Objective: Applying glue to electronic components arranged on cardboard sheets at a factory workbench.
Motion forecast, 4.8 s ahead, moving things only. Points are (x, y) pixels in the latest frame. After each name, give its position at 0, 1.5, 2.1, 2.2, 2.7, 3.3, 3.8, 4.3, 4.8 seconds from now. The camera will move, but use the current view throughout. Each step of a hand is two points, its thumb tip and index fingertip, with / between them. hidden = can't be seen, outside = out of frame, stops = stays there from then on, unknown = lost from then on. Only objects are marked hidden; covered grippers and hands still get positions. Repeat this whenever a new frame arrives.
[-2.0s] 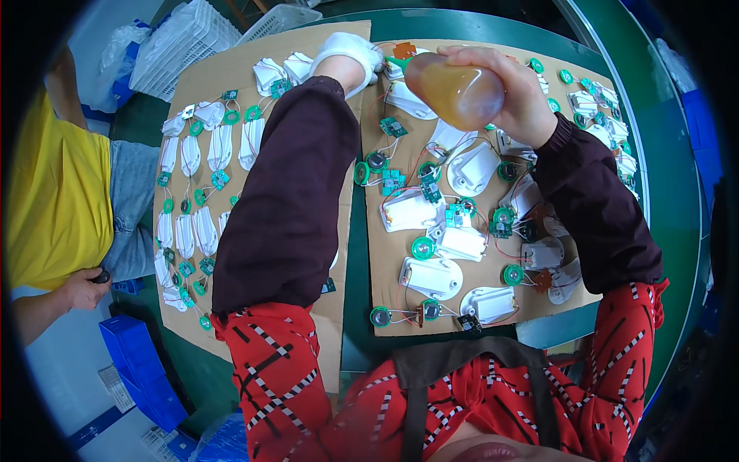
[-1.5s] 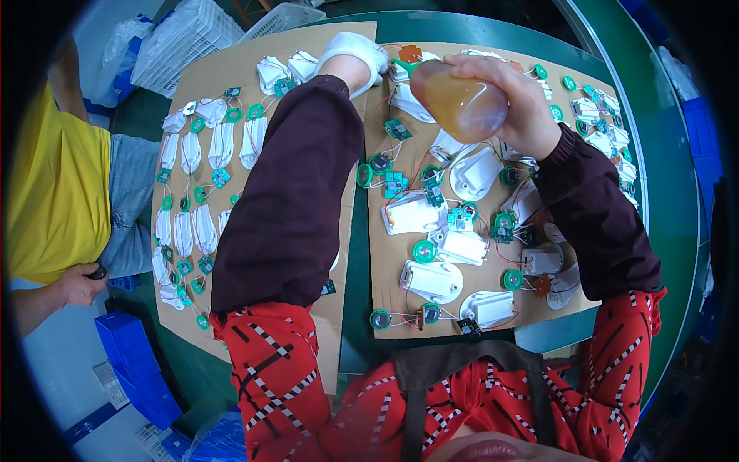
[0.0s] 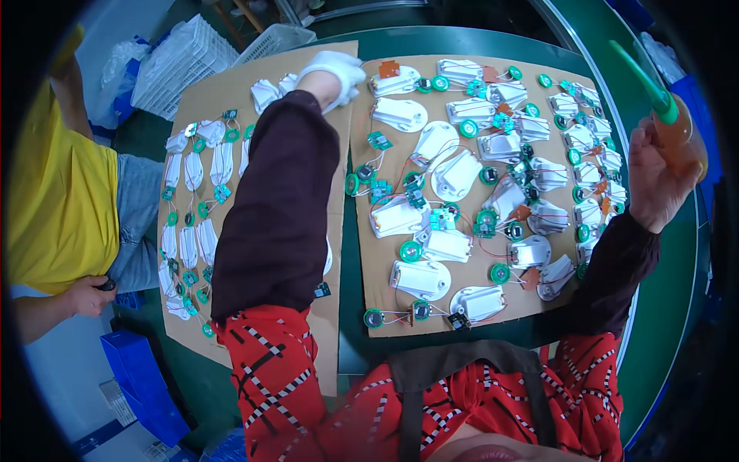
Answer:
amber glue bottle with green nozzle: (679, 136) (636, 115) (526, 46) (525, 50) (516, 62) (513, 68) (511, 77) (518, 88) (518, 70)
left hand: (364, 79)/(363, 76) (428, 62)/(418, 62) (435, 71)/(426, 67) (435, 71)/(425, 66) (424, 64)/(414, 61) (427, 66)/(417, 64) (433, 66)/(414, 61) (431, 60)/(415, 56) (438, 62)/(419, 55)
right hand: (694, 169)/(671, 113) (653, 128)/(633, 105) (515, 58)/(522, 28) (517, 59)/(525, 29) (514, 63)/(519, 35) (510, 74)/(519, 39) (501, 87)/(515, 49) (507, 105)/(524, 63) (505, 75)/(515, 39)

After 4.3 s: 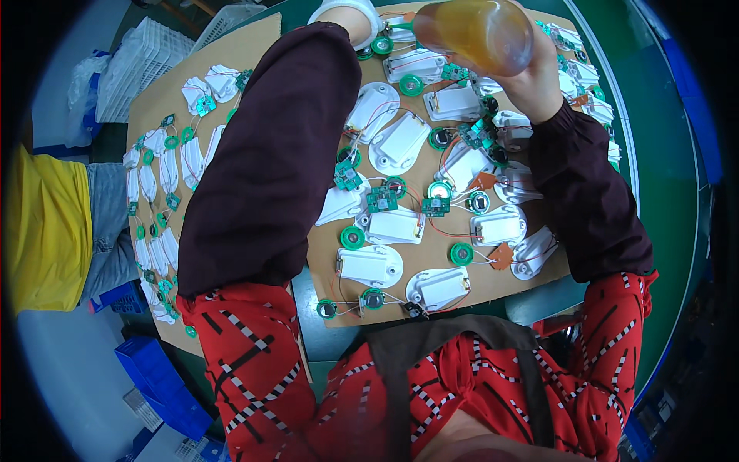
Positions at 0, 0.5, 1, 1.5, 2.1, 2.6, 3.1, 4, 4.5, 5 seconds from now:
amber glue bottle with green nozzle: (473, 32) (469, 9) (471, 10) (427, 8) (404, 2) outside outside (471, 44) (473, 65) outside
right hand: (461, 54)/(478, 2) (452, 17)/outside (453, 21)/outside outside outside outside outside (466, 53)/outside (469, 83)/(460, 22) outside

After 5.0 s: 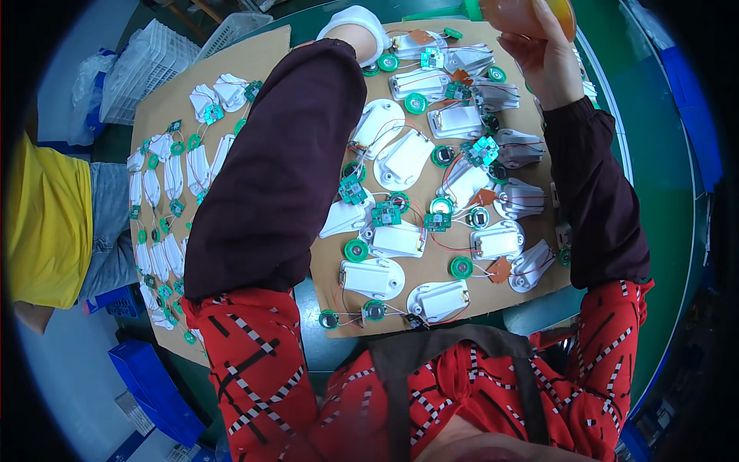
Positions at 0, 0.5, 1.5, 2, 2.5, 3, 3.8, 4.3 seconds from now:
amber glue bottle with green nozzle: (525, 14) (645, 37) (645, 98) (653, 105) (530, 57) (509, 55) (471, 112) (486, 96)
left hand: (384, 39)/(369, 40) (379, 45)/(376, 37) (408, 88)/(393, 76) (398, 71)/(394, 71) stops

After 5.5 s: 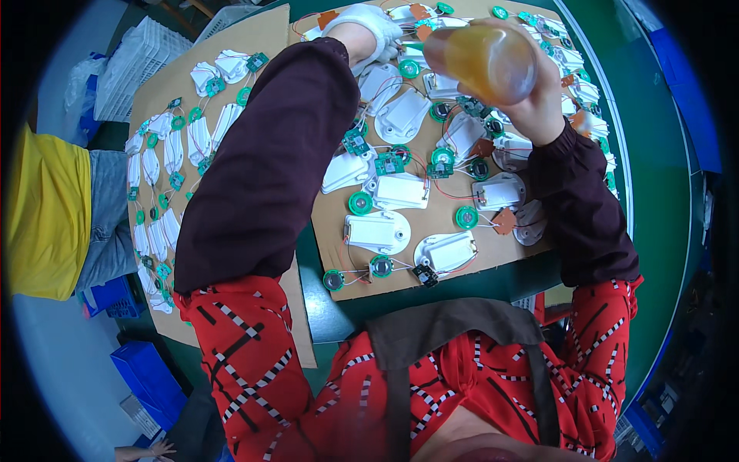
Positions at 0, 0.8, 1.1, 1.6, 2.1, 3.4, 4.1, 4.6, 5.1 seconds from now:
amber glue bottle with green nozzle: (479, 60) (488, 33) (477, 35) (481, 99) (543, 38) (487, 53) (481, 85) (584, 35) (610, 66)
left hand: (389, 41)/(380, 48) (398, 34)/(400, 40) (394, 38)/(390, 47) (379, 40)/(374, 42) (391, 39)/(385, 38) (400, 36)/(396, 40) (399, 40)/(394, 44) (399, 41)/(393, 44) (351, 21)/(352, 17)
right hand: (468, 91)/(480, 27) (481, 57)/(487, 24) (472, 67)/(480, 15) (475, 115)/(468, 61) (532, 69)/(552, 8) (484, 74)/(494, 25) (484, 99)/(488, 42) (613, 47)/(573, 25) (651, 86)/(624, 55)

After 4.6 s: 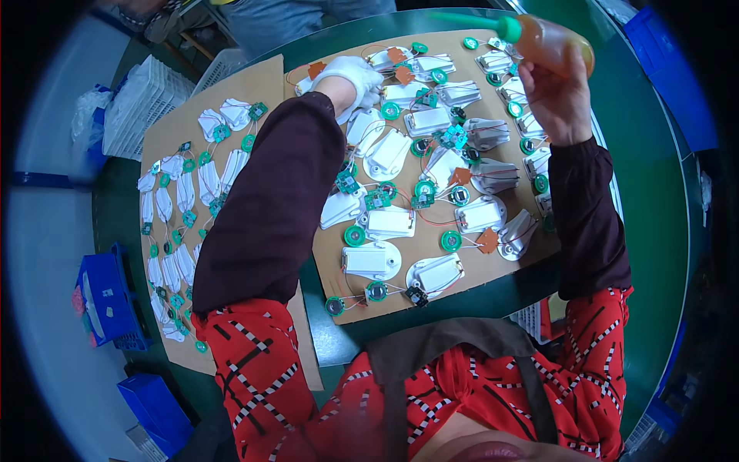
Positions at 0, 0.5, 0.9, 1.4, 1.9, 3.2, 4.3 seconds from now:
amber glue bottle with green nozzle: (552, 46) (572, 74) (565, 90) (578, 87) (570, 66) outside outside
left hand: (382, 80)/(378, 83) (337, 66)/(338, 61) (271, 142)/(265, 125) (250, 161)/(245, 157) (259, 164)/(253, 158) (215, 174)/(210, 158) (341, 289)/(344, 287)
right hand: (574, 53)/(536, 41) (618, 82)/(589, 57) (622, 110)/(596, 78) (633, 111)/(607, 82) (622, 87)/(593, 67) (674, 245)/(675, 213) (474, 302)/(465, 302)

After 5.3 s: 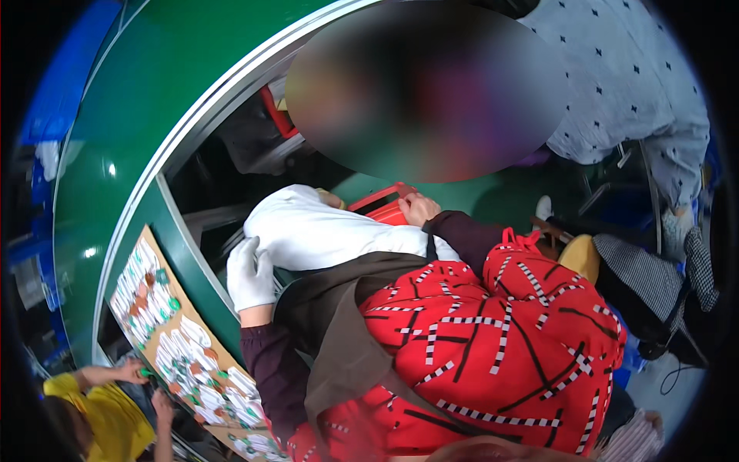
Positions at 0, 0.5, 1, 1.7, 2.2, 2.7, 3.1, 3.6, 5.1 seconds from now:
white cloth: hidden hidden hidden hidden hidden hidden (307, 129) (253, 126) (129, 184)
left hand: (262, 252)/(254, 239) (281, 235)/(277, 230) (272, 214)/(264, 214) (282, 217)/(280, 209) (312, 228)/(305, 223) (326, 224)/(323, 218) (258, 130)/(289, 118) (233, 135)/(252, 116) (130, 217)/(151, 197)
right hand: (403, 200)/(408, 200) (398, 194)/(399, 192) (413, 229)/(414, 233) (422, 228)/(423, 229) (428, 217)/(429, 219) (438, 206)/(437, 205) (368, 80)/(355, 80) (281, 75)/(257, 112) (126, 141)/(124, 164)

